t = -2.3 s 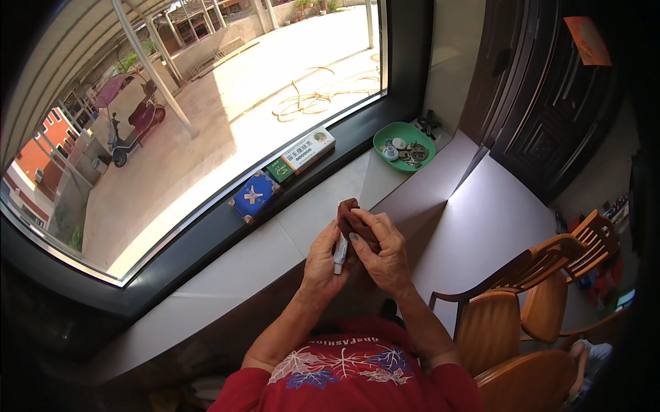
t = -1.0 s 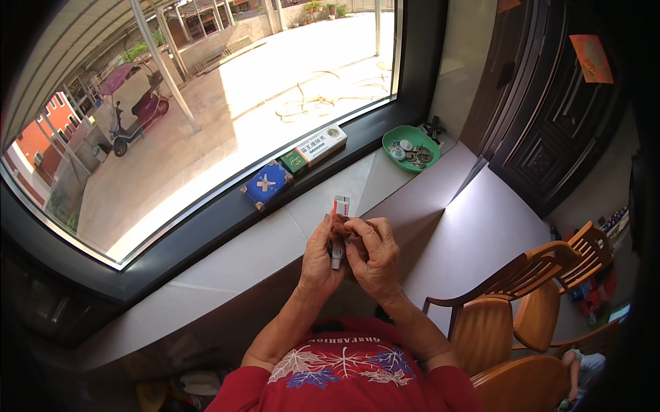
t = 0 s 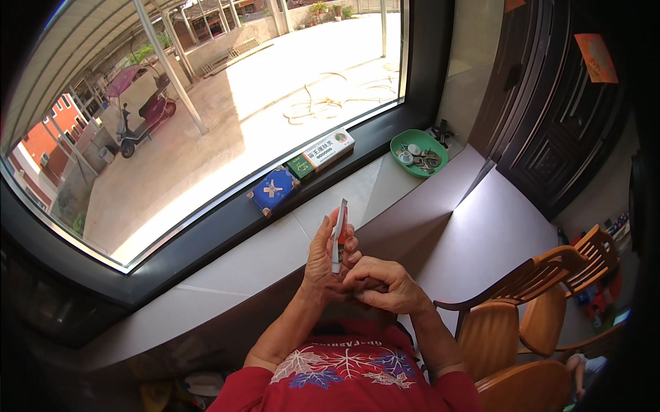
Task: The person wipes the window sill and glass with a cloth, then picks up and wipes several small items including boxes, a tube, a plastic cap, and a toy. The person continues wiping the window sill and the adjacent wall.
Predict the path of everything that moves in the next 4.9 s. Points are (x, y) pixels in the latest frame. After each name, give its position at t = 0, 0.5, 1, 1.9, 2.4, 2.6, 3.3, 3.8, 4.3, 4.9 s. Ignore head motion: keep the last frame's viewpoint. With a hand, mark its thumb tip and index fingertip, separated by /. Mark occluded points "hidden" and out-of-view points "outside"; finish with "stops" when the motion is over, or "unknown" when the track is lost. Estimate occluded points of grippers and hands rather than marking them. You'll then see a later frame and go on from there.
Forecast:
brown cloth: (363, 285) (345, 253) (335, 272) (346, 258) (386, 239) (395, 233) (429, 227) (437, 226) (460, 219) (453, 180)
white ointment tube: (339, 236) (336, 218) (277, 169) (277, 179) (296, 200) (346, 202) (357, 176) (365, 168) (353, 178) (353, 178)
small blue box: (273, 191) (273, 191) (273, 191) (281, 187) (306, 203) (346, 187) (367, 182) (372, 175) (361, 184) (361, 184)
white plastic cap with spout: (406, 157) (406, 157) (406, 157) (406, 157) (406, 157) (406, 157) (406, 157) (406, 157) (403, 146) (437, 182)
left hand: (327, 218)/(341, 213) (323, 216)/(336, 212) (286, 178)/(280, 163) (287, 200)/(270, 172) (305, 224)/(289, 188) (345, 217)/(335, 180) (358, 188)/(349, 175) (371, 177)/(362, 156) (402, 153)/(399, 143) (439, 190)/(434, 175)
right hand: (358, 295)/(350, 282) (342, 261)/(340, 244) (348, 285)/(336, 272) (357, 267)/(348, 254) (392, 249)/(387, 233) (402, 243)/(397, 228) (431, 231)/(425, 219) (439, 231)/(434, 219) (457, 219)/(454, 207) (448, 179)/(448, 162)

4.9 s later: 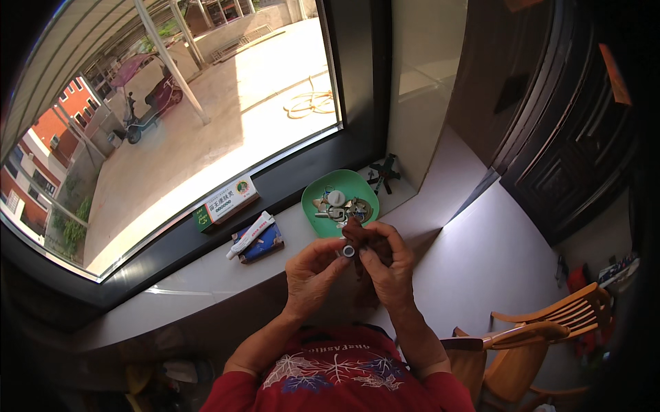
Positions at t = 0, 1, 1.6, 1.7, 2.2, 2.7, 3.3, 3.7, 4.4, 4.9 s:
brown cloth: (368, 252) (313, 317) (301, 333) (301, 333) (298, 333) (291, 320) (277, 335) (287, 331) (275, 332) (296, 336)
white plastic cap with spout: (348, 250) (295, 310) (285, 319) (281, 322) (281, 324) (286, 310) (282, 309) (279, 313) (272, 320) (279, 320)
left hand: (346, 263)/(344, 243) (290, 318)/(288, 293) (278, 331)/(283, 307) (277, 334)/(280, 312) (269, 322)/(275, 319) (270, 312)/(274, 315) (267, 309)/(267, 309) (267, 312)/(277, 304) (262, 314)/(279, 316) (268, 319)/(282, 313)
right hand: (362, 250)/(366, 228) (307, 307)/(312, 292) (293, 330)/(298, 314) (293, 328)/(294, 316) (295, 323)/(302, 311) (284, 334)/(276, 328) (275, 339)/(266, 334) (282, 328)/(283, 321) (272, 329)/(268, 323) (292, 327)/(303, 317)

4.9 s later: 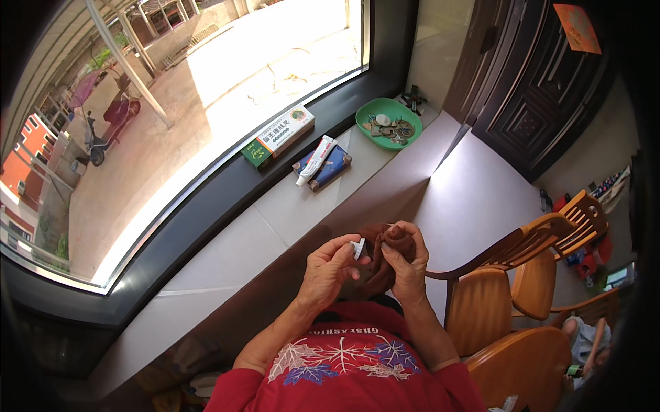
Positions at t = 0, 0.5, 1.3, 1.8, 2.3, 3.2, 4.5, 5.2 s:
brown cloth: (388, 252) (380, 251) (387, 252) (420, 210) (443, 179) (446, 150) (389, 205) (388, 209)
white plastic cap with spout: (358, 248) (361, 251) (363, 249) (381, 180) (380, 140) hidden (386, 135) (386, 135)
small round white cap: (383, 119) (383, 119) (383, 119) (383, 119) (383, 119) (403, 138) hidden (370, 220)
left hand: (350, 247)/(360, 238) (356, 262)/(351, 241) (357, 255)/(351, 235) (374, 189)/(373, 174) (380, 138)/(378, 128) (409, 141)/(396, 133) (373, 226)/(371, 211) (374, 231)/(365, 209)
right hand: (382, 244)/(390, 227) (377, 242)/(389, 225) (380, 246)/(385, 226) (418, 206)/(425, 188) (442, 178)/(443, 159) (438, 160)/(440, 133) (377, 216)/(382, 192) (376, 213)/(384, 193)

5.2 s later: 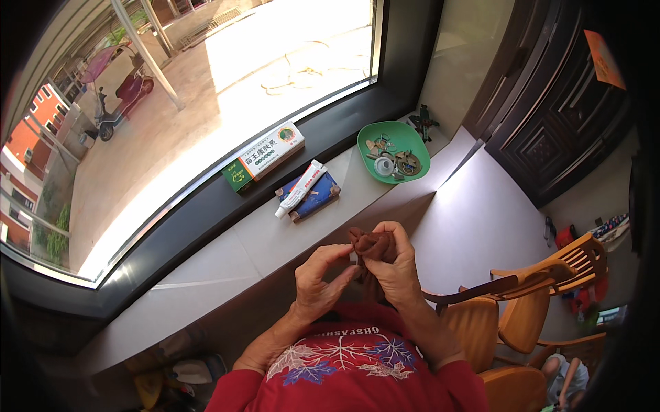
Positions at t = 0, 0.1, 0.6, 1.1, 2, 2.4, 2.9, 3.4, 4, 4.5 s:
brown cloth: (374, 250) (374, 249) (377, 250) (382, 248) (383, 266) (385, 263) (388, 263) (425, 232) (447, 205) (424, 192)
small round white cap: (354, 257) (353, 259) (355, 257) (363, 266) (359, 269) (357, 266) (362, 261) (377, 150) hidden hidden
green bowl of odds and ends: (393, 152) (393, 152) (393, 152) (393, 152) (393, 152) (393, 152) (393, 152) (393, 152) (389, 155) (378, 162)
left hand: (356, 269)/(349, 247) (355, 270)/(349, 247) (354, 266)/(353, 245) (353, 263)/(358, 257) (357, 275)/(355, 271) (349, 273)/(348, 269) (354, 266)/(352, 261) (375, 159)/(370, 152) (365, 169)/(350, 152) (352, 183)/(346, 167)
right hand: (360, 253)/(372, 233) (361, 247)/(372, 229) (363, 249)/(374, 231) (373, 246)/(387, 228) (374, 268)/(381, 243) (375, 262)/(380, 238) (381, 264)/(389, 239) (421, 231)/(428, 209) (441, 205)/(445, 188) (415, 192)/(414, 170)

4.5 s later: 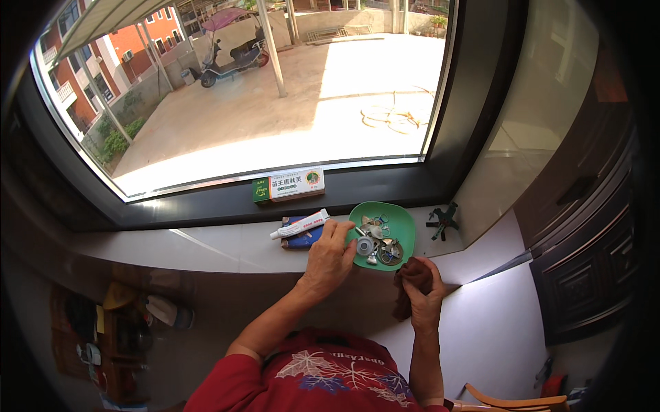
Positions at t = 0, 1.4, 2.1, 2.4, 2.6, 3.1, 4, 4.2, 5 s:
brown cloth: (411, 282) (412, 294) (416, 295) (416, 297) (419, 300) (424, 301) (474, 296) (454, 312) (405, 384)
white ointment tube: (301, 224) (307, 222) (288, 224) (353, 210) (366, 212) (351, 212) stops
small blue box: (303, 235) (308, 235) (295, 231) (357, 222) (367, 224) (362, 227) stops
green bowl of odds and ends: (382, 236) (367, 237) stops
dark green toy helicopter: (443, 221) (443, 221) (443, 221) (443, 221) (443, 221) (443, 221) (450, 279) (442, 299) (362, 353)
left hand: (352, 242)/(353, 226) (306, 252)/(300, 216) (298, 246)/(286, 220) (352, 241)/(350, 205) (363, 241)/(362, 204) (411, 237)/(414, 200) (440, 291)/(448, 269) (434, 308)/(444, 287) (355, 355)/(377, 331)
right hand: (403, 279)/(415, 259) (405, 290)/(420, 271) (407, 291)/(421, 273) (408, 294)/(421, 277) (412, 295)/(424, 280) (416, 297)/(429, 282) (474, 295)/(486, 280) (450, 303)/(465, 290) (415, 380)/(428, 378)

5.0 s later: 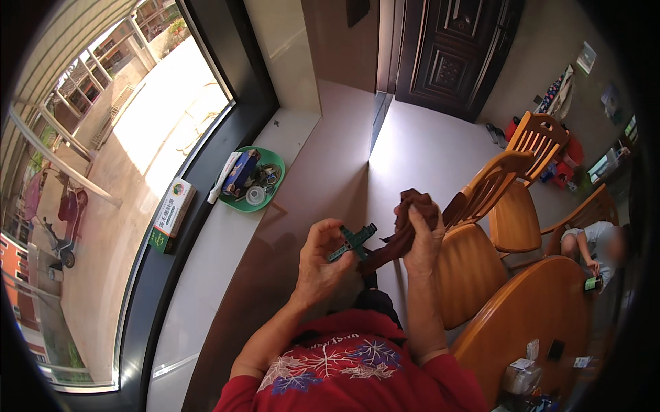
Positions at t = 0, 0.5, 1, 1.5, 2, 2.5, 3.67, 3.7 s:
brown cloth: (409, 221) (392, 270) (409, 261) (400, 265) (387, 257) (362, 273) (377, 253) (376, 254)
dark green toy helicopter: (354, 243) (383, 241) (404, 221) (369, 224) (353, 253) (336, 254) (349, 244) (349, 244)
left hand: (353, 251)/(339, 219) (374, 247)/(375, 231) (396, 228)/(398, 215) (369, 236)/(352, 212) (356, 261)/(336, 229) (342, 263)/(318, 234) (321, 257)/(318, 238) (324, 256)/(323, 239)
right hand: (410, 210)/(414, 199) (391, 266)/(401, 245) (404, 267)/(417, 246) (395, 273)/(394, 244) (383, 268)/(376, 244) (359, 283)/(348, 252) (367, 262)/(377, 232) (363, 265)/(374, 236)

